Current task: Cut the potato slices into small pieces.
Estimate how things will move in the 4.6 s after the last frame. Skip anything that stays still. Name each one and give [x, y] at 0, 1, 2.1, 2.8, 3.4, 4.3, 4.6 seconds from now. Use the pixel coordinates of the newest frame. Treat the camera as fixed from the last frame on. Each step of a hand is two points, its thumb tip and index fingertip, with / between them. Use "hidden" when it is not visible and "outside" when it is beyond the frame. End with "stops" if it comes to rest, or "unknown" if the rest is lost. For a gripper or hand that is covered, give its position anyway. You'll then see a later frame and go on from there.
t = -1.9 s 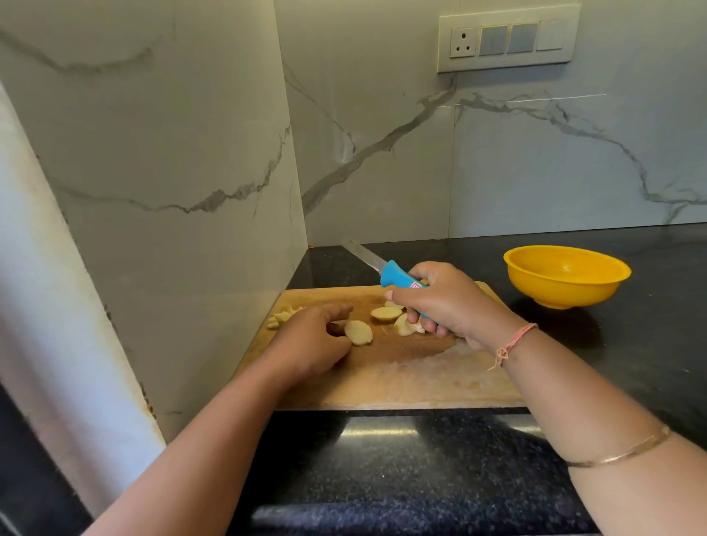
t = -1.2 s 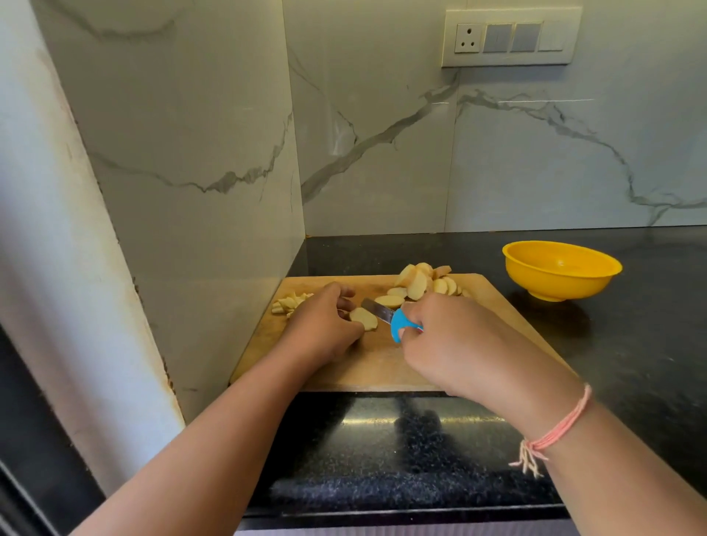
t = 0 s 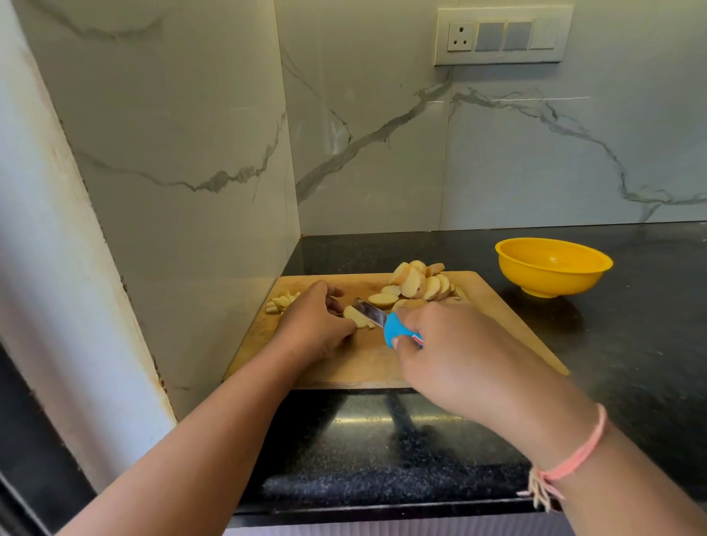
blue-handled knife: [394, 328] [409, 352] [353, 268] [373, 261] [388, 293] [380, 275] [377, 276]
right hand: [386, 324]/[382, 304] [403, 350]/[406, 346] [354, 271]/[358, 290] [374, 266]/[371, 291] [391, 290]/[388, 294] [376, 285]/[379, 293] [375, 282]/[373, 299]

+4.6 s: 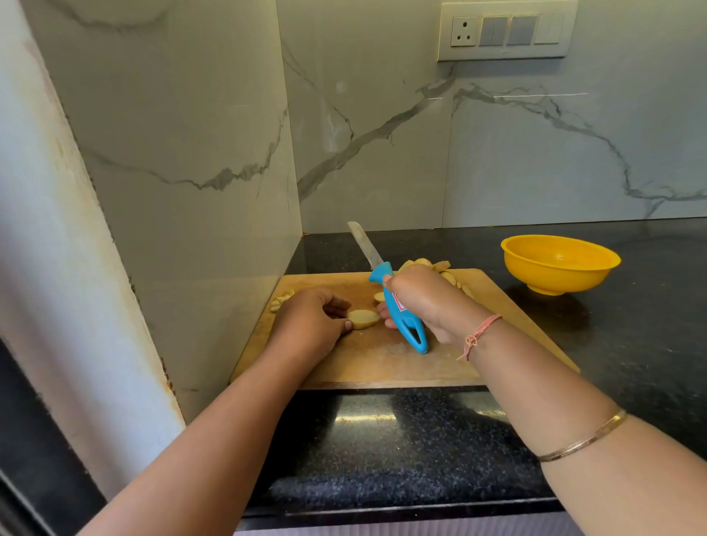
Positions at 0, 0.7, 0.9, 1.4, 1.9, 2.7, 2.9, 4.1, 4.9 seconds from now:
blue-handled knife: [383, 274] [392, 294] [402, 325] [392, 323] [413, 355] [380, 323] [387, 335] [372, 334] [413, 257]
right hand: [381, 280]/[380, 298] [393, 290]/[392, 290] [400, 319]/[395, 308] [389, 328]/[391, 334] [400, 362]/[400, 355] [376, 328]/[390, 340] [379, 342]/[387, 346] [369, 350]/[369, 353] [420, 252]/[407, 242]

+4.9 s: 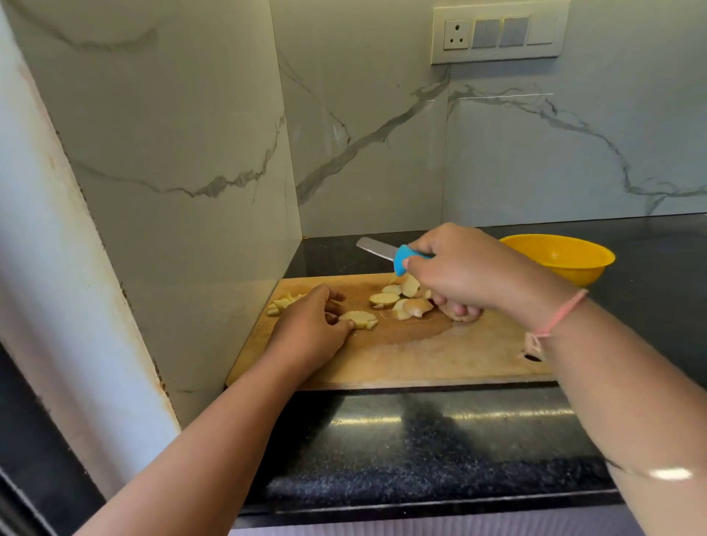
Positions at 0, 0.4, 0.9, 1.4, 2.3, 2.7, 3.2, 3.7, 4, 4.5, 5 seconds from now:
oval potato slice: [383, 300] [383, 300] [383, 300] [383, 300] [383, 300] [383, 300] [383, 300] [383, 300] [383, 300] [382, 290] [360, 294]
left hand: [355, 318]/[347, 293] [352, 310]/[350, 312] [385, 313]/[384, 305] [322, 300]/[347, 299] [333, 290]/[342, 289] [358, 296]/[354, 298] [354, 288]/[366, 287] [335, 277]/[329, 276] [346, 287]/[348, 286] [380, 292]/[380, 267] [352, 284]/[355, 274]
right hand: [410, 253]/[399, 244] [401, 255]/[399, 259] [410, 256]/[407, 259] stops

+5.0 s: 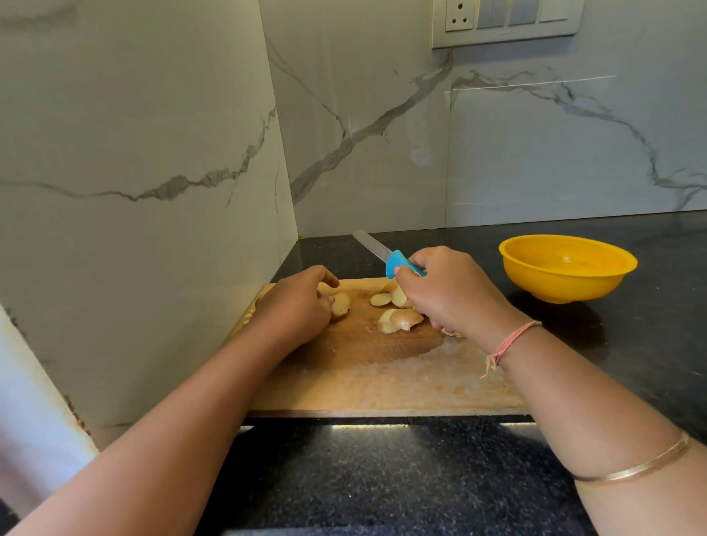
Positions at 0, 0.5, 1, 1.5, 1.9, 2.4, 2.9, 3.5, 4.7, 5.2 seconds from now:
blue-handled knife: [397, 262] [386, 277] [378, 317] [369, 312] [365, 314] [373, 319] [356, 318] [383, 353] [359, 333] [383, 292]
left hand: [335, 292]/[341, 281] [347, 308]/[331, 301] [348, 306]/[336, 279] [345, 307]/[336, 283] [344, 304]/[335, 281] [347, 309]/[337, 291] [345, 302]/[338, 308] [344, 307]/[339, 300] [342, 308]/[322, 272] [333, 307]/[326, 278]
right hand: [401, 260]/[400, 267] [387, 274]/[385, 268] [373, 311]/[375, 299] [374, 308]/[370, 307] [367, 311]/[367, 308] [370, 317]/[370, 305] [359, 326]/[360, 331] [371, 356]/[364, 335] [356, 342]/[355, 339] [371, 291]/[385, 297]

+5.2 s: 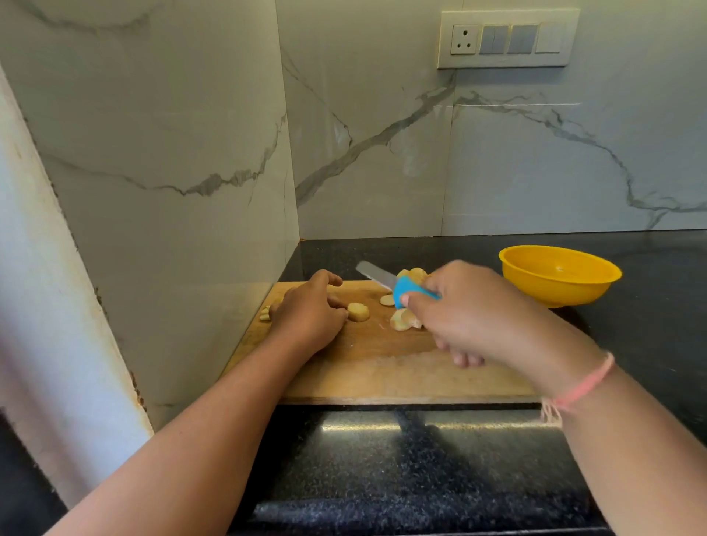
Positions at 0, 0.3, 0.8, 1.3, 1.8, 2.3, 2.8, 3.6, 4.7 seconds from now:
blue-handled knife: [404, 290] [366, 255] [352, 261] [362, 266] [361, 267] [371, 268] [386, 303] [375, 321] [384, 328]
left hand: [346, 306]/[339, 278] [350, 305]/[347, 274] [360, 304]/[343, 280] [352, 302]/[344, 292] [355, 304]/[344, 292] [353, 303]/[344, 299] [355, 304]/[346, 300] stops
right hand: [396, 288]/[405, 296] [364, 257]/[371, 269] [351, 262]/[358, 276] [360, 266]/[365, 277] [360, 265]/[365, 280] [365, 285]/[372, 292] [383, 301]/[387, 297] [377, 330]/[375, 330] [374, 329]/[382, 327]

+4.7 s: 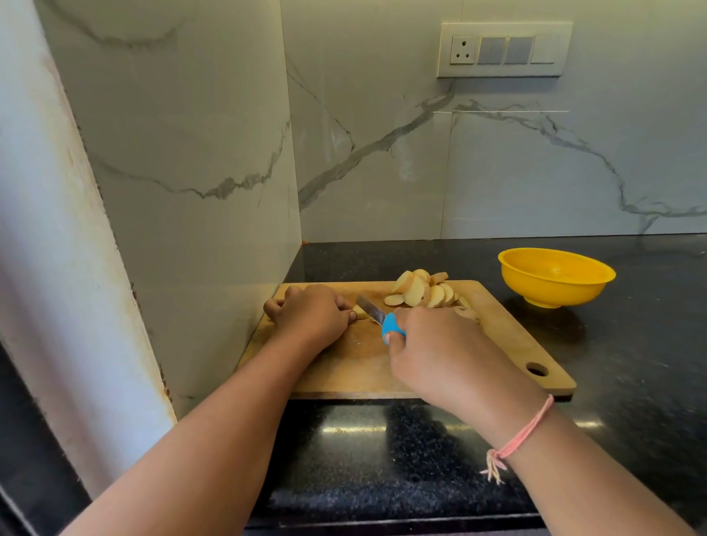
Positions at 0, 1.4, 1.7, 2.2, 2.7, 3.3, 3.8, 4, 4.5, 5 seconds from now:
blue-handled knife: [391, 326] [391, 280] [391, 274] [390, 276] [397, 270] [399, 267] [420, 249] [421, 249] [415, 255] [399, 281]
small potato slice: hidden [393, 300] [393, 300] [393, 300] [393, 300] [393, 300] [393, 300] [393, 300] [383, 297] [363, 312]
left hand: [356, 304]/[350, 305] [358, 300]/[362, 285] [348, 296]/[350, 296] [352, 295]/[356, 294] [379, 303]/[381, 302] [385, 296]/[387, 292] [345, 288]/[329, 290] [385, 287]/[375, 282] [378, 295]/[380, 286] [358, 307]/[355, 289]
right hand: [382, 327]/[388, 325] [393, 276]/[388, 274] [396, 274]/[389, 271] [394, 274]/[390, 274] [402, 268]/[399, 268] [403, 262]/[400, 263] [424, 244]/[422, 247] [425, 243]/[423, 245] [417, 252]/[416, 256] [399, 278]/[396, 275]

